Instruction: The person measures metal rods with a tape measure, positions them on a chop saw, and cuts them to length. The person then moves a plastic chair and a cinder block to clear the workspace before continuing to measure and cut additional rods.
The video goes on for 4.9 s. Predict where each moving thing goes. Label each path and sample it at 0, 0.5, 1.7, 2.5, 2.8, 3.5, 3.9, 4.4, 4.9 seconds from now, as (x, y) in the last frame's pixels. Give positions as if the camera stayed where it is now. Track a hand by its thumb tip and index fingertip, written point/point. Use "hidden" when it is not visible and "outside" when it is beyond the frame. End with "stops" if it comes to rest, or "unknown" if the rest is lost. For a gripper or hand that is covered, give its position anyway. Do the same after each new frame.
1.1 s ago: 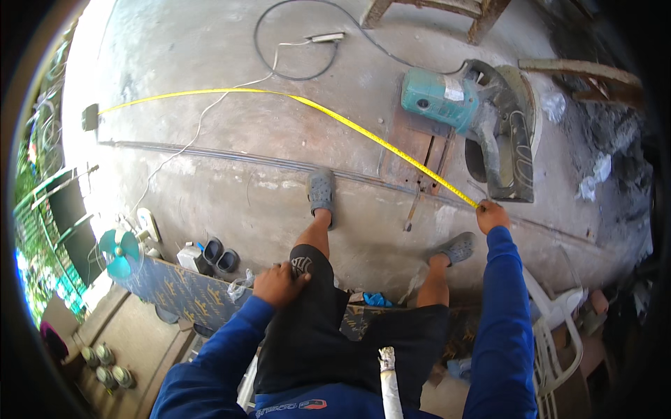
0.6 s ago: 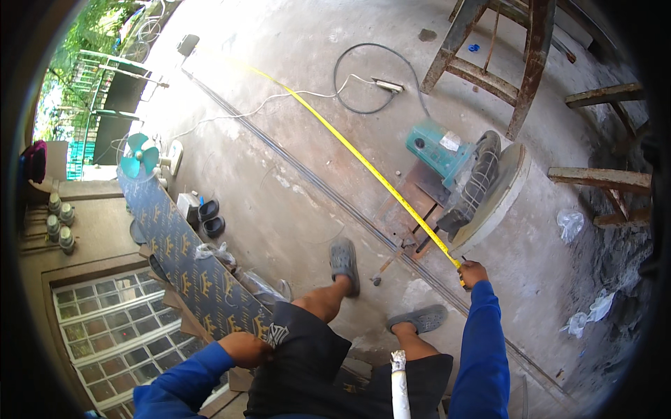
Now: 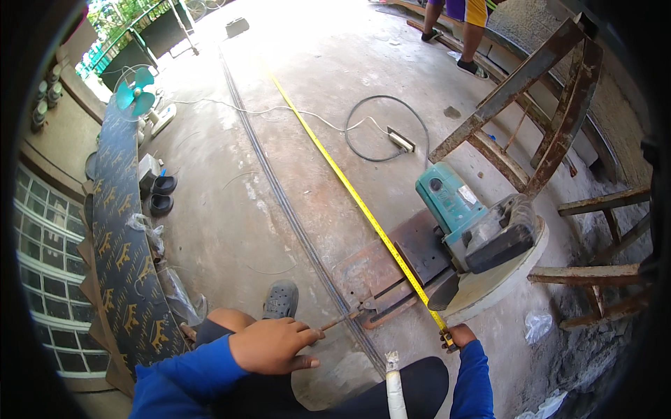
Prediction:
yellow tape measure: (448, 339) (440, 335) (431, 333) (434, 329) (431, 331) (435, 331) (433, 331) (429, 329) (426, 331)
left hand: (317, 363)/(320, 339) (296, 380)/(297, 355) (303, 399)/(302, 374) (310, 407)/(313, 378) (316, 413)/(315, 383) (312, 408)/(320, 386) (310, 409)/(319, 386) (308, 408)/(315, 385) (305, 407)/(309, 383)
right hand: (446, 330)/(441, 335) (436, 329)/(434, 334) (428, 325)/(426, 327) (430, 327)/(427, 326) (430, 328)/(427, 327) (432, 326)/(431, 327) (430, 328)/(431, 328) (429, 330)/(427, 326) (427, 332)/(424, 325)

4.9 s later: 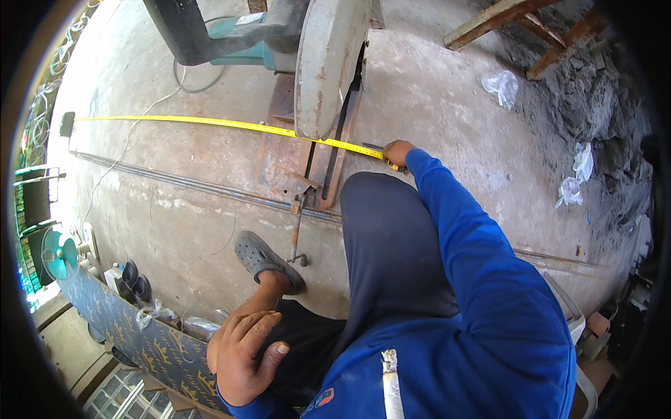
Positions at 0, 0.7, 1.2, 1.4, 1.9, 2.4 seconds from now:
yellow tape measure: (394, 164) (396, 165) (373, 192) (358, 197) (331, 212) (328, 218)
left hand: (292, 346)/(274, 318) (296, 216)/(291, 205) (328, 170)/(344, 165) (317, 180)/(330, 174) (301, 197)/(315, 198) (301, 201)/(314, 203)
right hand: (396, 165)/(387, 161) (390, 155)/(395, 165) (350, 178)/(358, 186) (333, 181)/(346, 180) (357, 147)/(343, 140) (347, 144)/(339, 141)

